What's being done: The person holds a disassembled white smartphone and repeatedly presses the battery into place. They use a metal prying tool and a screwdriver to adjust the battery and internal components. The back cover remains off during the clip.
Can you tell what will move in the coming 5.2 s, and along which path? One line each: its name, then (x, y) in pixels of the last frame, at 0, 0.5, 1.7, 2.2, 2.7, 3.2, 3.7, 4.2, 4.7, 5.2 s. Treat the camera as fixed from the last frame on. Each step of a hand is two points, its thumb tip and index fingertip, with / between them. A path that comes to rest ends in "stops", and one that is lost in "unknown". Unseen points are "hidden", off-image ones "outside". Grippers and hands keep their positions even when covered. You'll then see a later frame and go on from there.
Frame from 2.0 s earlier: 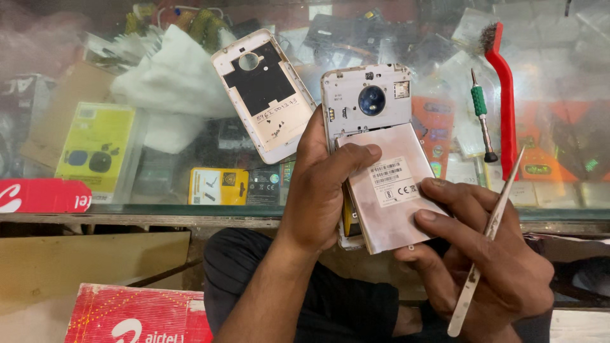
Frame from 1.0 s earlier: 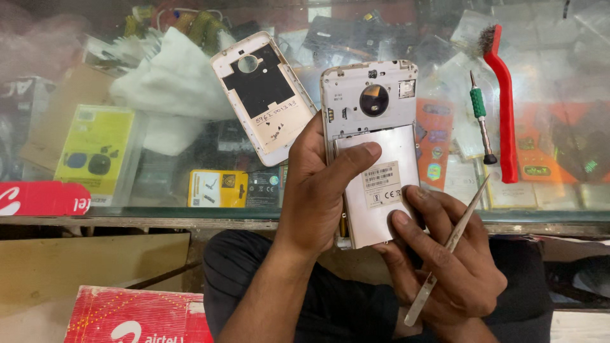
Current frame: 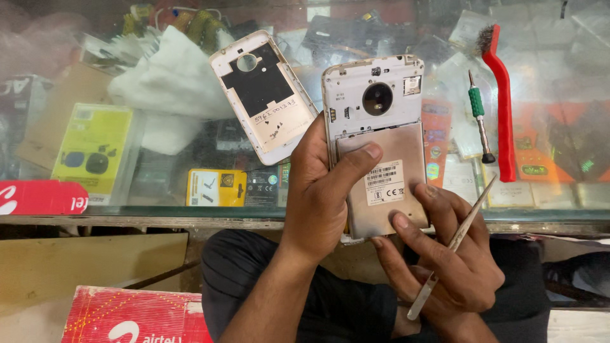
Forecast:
white smartphone body: (377, 148) (375, 147) (374, 151) (374, 160) (369, 152) (385, 143) stops
metal battery cover plate with label: (382, 180) (379, 183) (380, 187) (386, 192) (401, 167) (406, 149) (389, 154) (386, 153) stops
metal tweezers: (451, 250) (444, 248) (455, 251) (468, 252) (498, 226) (495, 214) (510, 206) (488, 219) stops
left hand: (370, 147)/(373, 116) (371, 157)/(373, 122) (373, 156)/(372, 121) (361, 128)/(363, 98) (354, 121)/(316, 81) (378, 149)/(360, 97) (373, 215)/(371, 183) (370, 203)/(373, 175) (371, 214)/(378, 176) (373, 215)/(378, 176)
right hand: (380, 227)/(400, 211) (379, 227)/(398, 209) (384, 233)/(408, 214) (383, 236)/(410, 219) (430, 199)/(452, 183) (422, 193)/(447, 170) (440, 200)/(449, 169) (443, 206)/(430, 184) (438, 205)/(429, 187) (432, 201)/(430, 188)

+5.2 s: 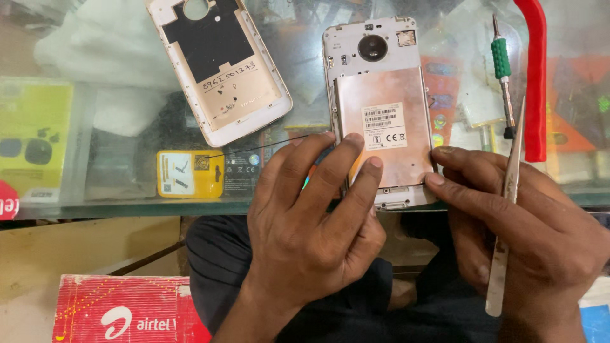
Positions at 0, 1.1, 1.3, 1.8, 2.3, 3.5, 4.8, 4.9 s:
metal tweezers: (507, 208) (513, 213) (528, 221) (559, 218) (547, 218) outside (593, 88) (589, 83)
short metal screwdriver with green grip: (502, 74) (502, 74) (502, 74) (502, 74) (502, 74) (502, 74) (537, 31) (499, 50)
left hand: (369, 204)/(377, 158) (364, 200)/(381, 162) (363, 198)/(380, 163) (371, 208)/(399, 160) (372, 207)/(398, 159) (377, 201)/(399, 156) (383, 201)/(401, 153) (383, 200)/(401, 153)
right hand: (440, 184)/(439, 170) (445, 196)/(465, 211) (474, 202)/(477, 189) (526, 202)/(537, 185) (510, 193)/(514, 185) (603, 168)/(599, 149) (540, 44)/(552, 29) (593, 29)/(592, 17)

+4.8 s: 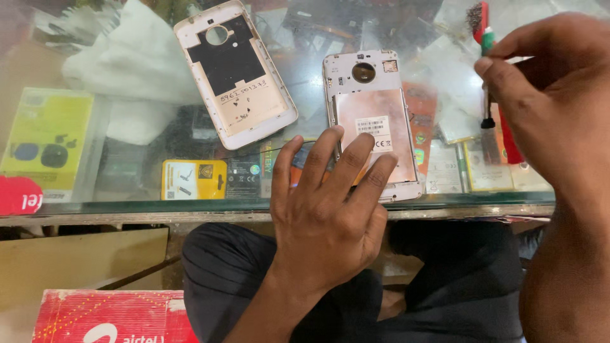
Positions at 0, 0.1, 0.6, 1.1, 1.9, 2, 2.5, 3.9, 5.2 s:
short metal screwdriver with green grip: (488, 67) (459, 80) stops
long dark green screwdriver: hidden hidden hidden hidden (333, 107) (329, 107) (318, 110) (472, 224) (490, 233)
left hand: (373, 199)/(388, 158) (373, 198)/(388, 158) (372, 198)/(388, 156) (373, 196)/(387, 157) (395, 204)/(391, 165) (393, 211)/(389, 172) (391, 209)/(383, 171) (363, 194)/(389, 156) (384, 183)/(390, 157)
right hand: (493, 77)/(501, 66) (530, 67)/(529, 58) (592, 105)/(592, 97) (603, 127)/(605, 123) (343, 109)/(342, 92) (340, 110)/(337, 93) (319, 117)/(315, 93) (508, 252)/(510, 233) (525, 260)/(525, 255)

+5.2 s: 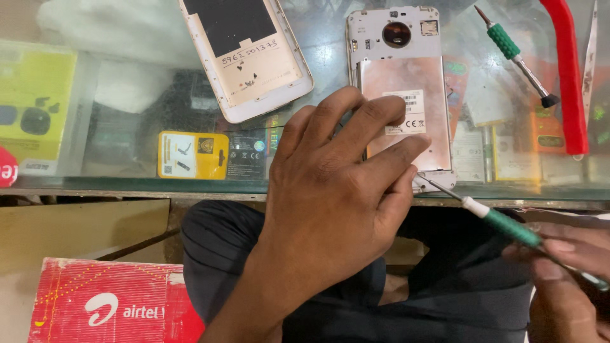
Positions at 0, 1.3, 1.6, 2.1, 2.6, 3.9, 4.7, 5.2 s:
long dark green screwdriver: (515, 230) (517, 154) (506, 125) (472, 112) (476, 121) (518, 124) (506, 118) (515, 120)
left hand: (410, 174)/(421, 143) (390, 180)/(420, 141) (387, 184)/(417, 140) (377, 186)/(408, 131) (382, 186)/(396, 138) (383, 184)/(394, 142) stops
right hand: (554, 262)/(553, 256) (566, 148)/(522, 137) (490, 137)/(486, 102) (434, 148)/(569, 69) (435, 160)/(570, 66) (440, 160)/outside (442, 144)/outside (424, 156)/(594, 43)

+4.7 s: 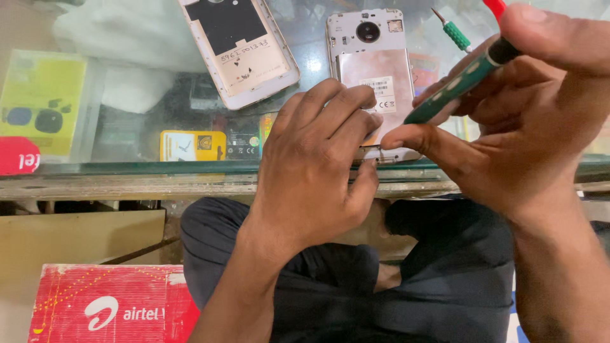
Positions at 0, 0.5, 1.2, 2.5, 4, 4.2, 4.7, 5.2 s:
long dark green screwdriver: (452, 91) (459, 93) (451, 113) (448, 106) (499, 112) (503, 103) (488, 102) (488, 100)
left hand: (364, 163)/(371, 125) (365, 164)/(372, 125) (366, 165)/(371, 125) (365, 164)/(369, 125) (367, 164)/(376, 119) (373, 163)/(375, 116) (380, 143)/(376, 124) (379, 142)/(372, 137)
right hand: (409, 123)/(504, 12) (396, 134)/(500, 26) (416, 153)/(492, 53) (411, 148)/(500, 48) (446, 99)/(473, 92) (446, 97)/(475, 89) (439, 97)/(467, 91) (445, 101)/(471, 93)

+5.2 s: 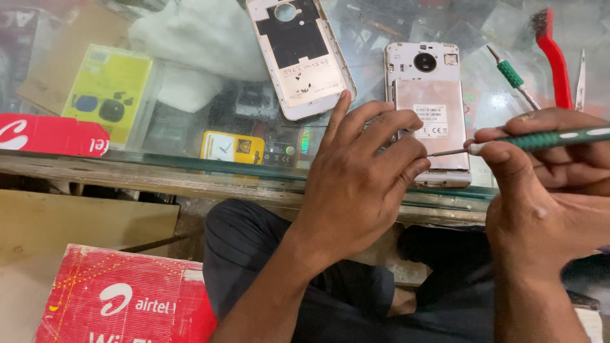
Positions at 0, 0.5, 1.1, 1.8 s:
long dark green screwdriver: (539, 141) (535, 152) (391, 74) (436, 98)
left hand: (423, 169)/(415, 163) (304, 97)/(305, 80) (284, 93)/(286, 74) (289, 99)/(289, 76)
right hand: (492, 137)/(521, 132) (540, 148)/(534, 146) (402, 74)/(417, 65) (466, 101)/(488, 98)

